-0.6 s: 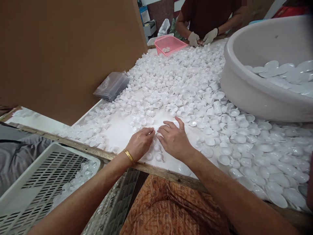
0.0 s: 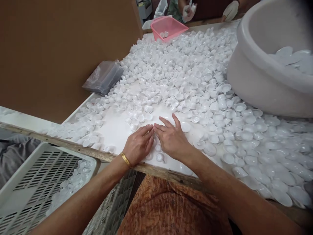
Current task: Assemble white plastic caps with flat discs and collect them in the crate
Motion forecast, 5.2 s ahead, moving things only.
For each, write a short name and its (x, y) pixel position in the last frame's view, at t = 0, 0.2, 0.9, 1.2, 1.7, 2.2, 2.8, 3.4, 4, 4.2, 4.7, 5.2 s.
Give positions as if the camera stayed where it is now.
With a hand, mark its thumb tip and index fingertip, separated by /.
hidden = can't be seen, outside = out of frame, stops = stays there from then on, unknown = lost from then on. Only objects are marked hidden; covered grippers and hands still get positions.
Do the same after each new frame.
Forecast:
left hand: (154, 138)/(157, 131) (157, 135)/(161, 128) (186, 169)/(186, 163) (145, 135)/(144, 136) (141, 132)/(142, 133) (142, 141)/(146, 136) (150, 137)/(154, 131) (204, 174)/(202, 168) (148, 138)/(148, 140) (146, 138)/(146, 140) (140, 142)/(141, 144) (151, 141)/(152, 142)
right hand: (159, 135)/(152, 130) (164, 131)/(156, 126) (173, 126)/(167, 122) (161, 140)/(156, 133) (150, 148)/(144, 138) (146, 149)/(142, 138) (160, 135)/(155, 128) (181, 118)/(175, 114) (162, 144)/(158, 138) (157, 143)/(156, 139) (154, 141)/(153, 139) (153, 140)/(155, 139)

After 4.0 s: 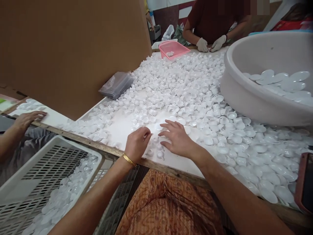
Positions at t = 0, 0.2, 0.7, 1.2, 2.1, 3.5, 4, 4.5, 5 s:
left hand: (151, 134)/(151, 136) (149, 135)/(149, 136) (144, 138)/(145, 140) (153, 137)/(154, 138) (154, 141)/(158, 138) (153, 140)/(156, 138) (153, 143)/(157, 139) (156, 139)/(160, 135) (174, 118)/(174, 107)
right hand: (163, 141)/(160, 135) (158, 139)/(158, 136) (156, 138)/(155, 137) (155, 137)/(157, 137) (158, 136)/(156, 132) (158, 135)/(156, 135) (157, 137)/(152, 135) (165, 132)/(158, 129) (180, 122)/(173, 119)

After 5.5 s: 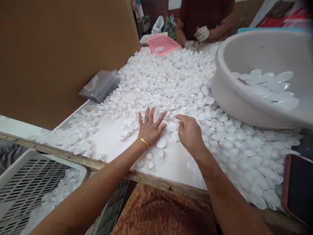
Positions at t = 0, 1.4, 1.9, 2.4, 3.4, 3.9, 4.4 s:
handful of white plastic caps: (169, 133) (170, 145) (170, 140) (165, 138) (117, 164) outside hidden
left hand: (165, 124)/(165, 112) (158, 126)/(165, 121) (156, 149)/(158, 126) (158, 148)/(159, 121) (144, 161)/(142, 123) outside/(24, 212) (41, 202)/(51, 190)
right hand: (181, 122)/(174, 117) (169, 132)/(170, 127) (169, 143)/(170, 122) (165, 145)/(168, 121) (148, 147)/(146, 132) outside/(20, 215) (51, 213)/(32, 214)

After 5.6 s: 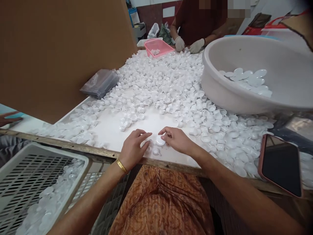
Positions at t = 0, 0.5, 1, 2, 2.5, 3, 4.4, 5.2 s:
white plastic cap: (160, 140) (167, 130) (163, 132) hidden hidden hidden hidden hidden
white plastic cap: hidden hidden hidden hidden hidden (194, 148) (147, 127) (146, 126)
left hand: (149, 140)/(152, 134) (162, 136)/(161, 133) (160, 131)/(160, 130) (175, 118)/(176, 108) (174, 116)/(173, 106) (167, 118)/(169, 112) (147, 126)/(146, 127) (146, 126)/(146, 128)
right hand: (163, 136)/(160, 136) (171, 127)/(169, 125) (165, 131)/(163, 129) (170, 134)/(167, 127) (185, 124)/(181, 115) (193, 150)/(193, 146) (151, 123)/(148, 124) (146, 134)/(144, 133)

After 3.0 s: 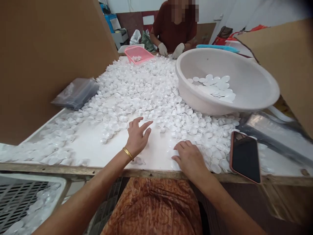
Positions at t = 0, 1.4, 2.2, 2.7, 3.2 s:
white plastic cap: (175, 154) (128, 139) stops
left hand: (148, 128)/(150, 121) (129, 137)/(129, 138) (129, 137)/(130, 139) (124, 134)/(126, 133) (121, 149)/(126, 148)
right hand: (175, 156)/(175, 152) (133, 134)/(130, 135) (129, 146)/(126, 144) (172, 149)/(173, 146) (163, 145)/(160, 145)

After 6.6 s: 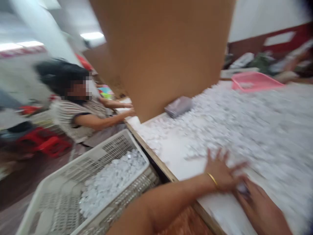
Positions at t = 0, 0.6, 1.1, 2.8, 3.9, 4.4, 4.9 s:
white plastic cap: hidden outside outside (217, 183) (217, 183) hidden hidden
left hand: (251, 180)/(247, 162) (253, 169)/(248, 151) (246, 216)/(244, 205) outside unknown
right hand: (234, 185)/(234, 173) outside outside unknown

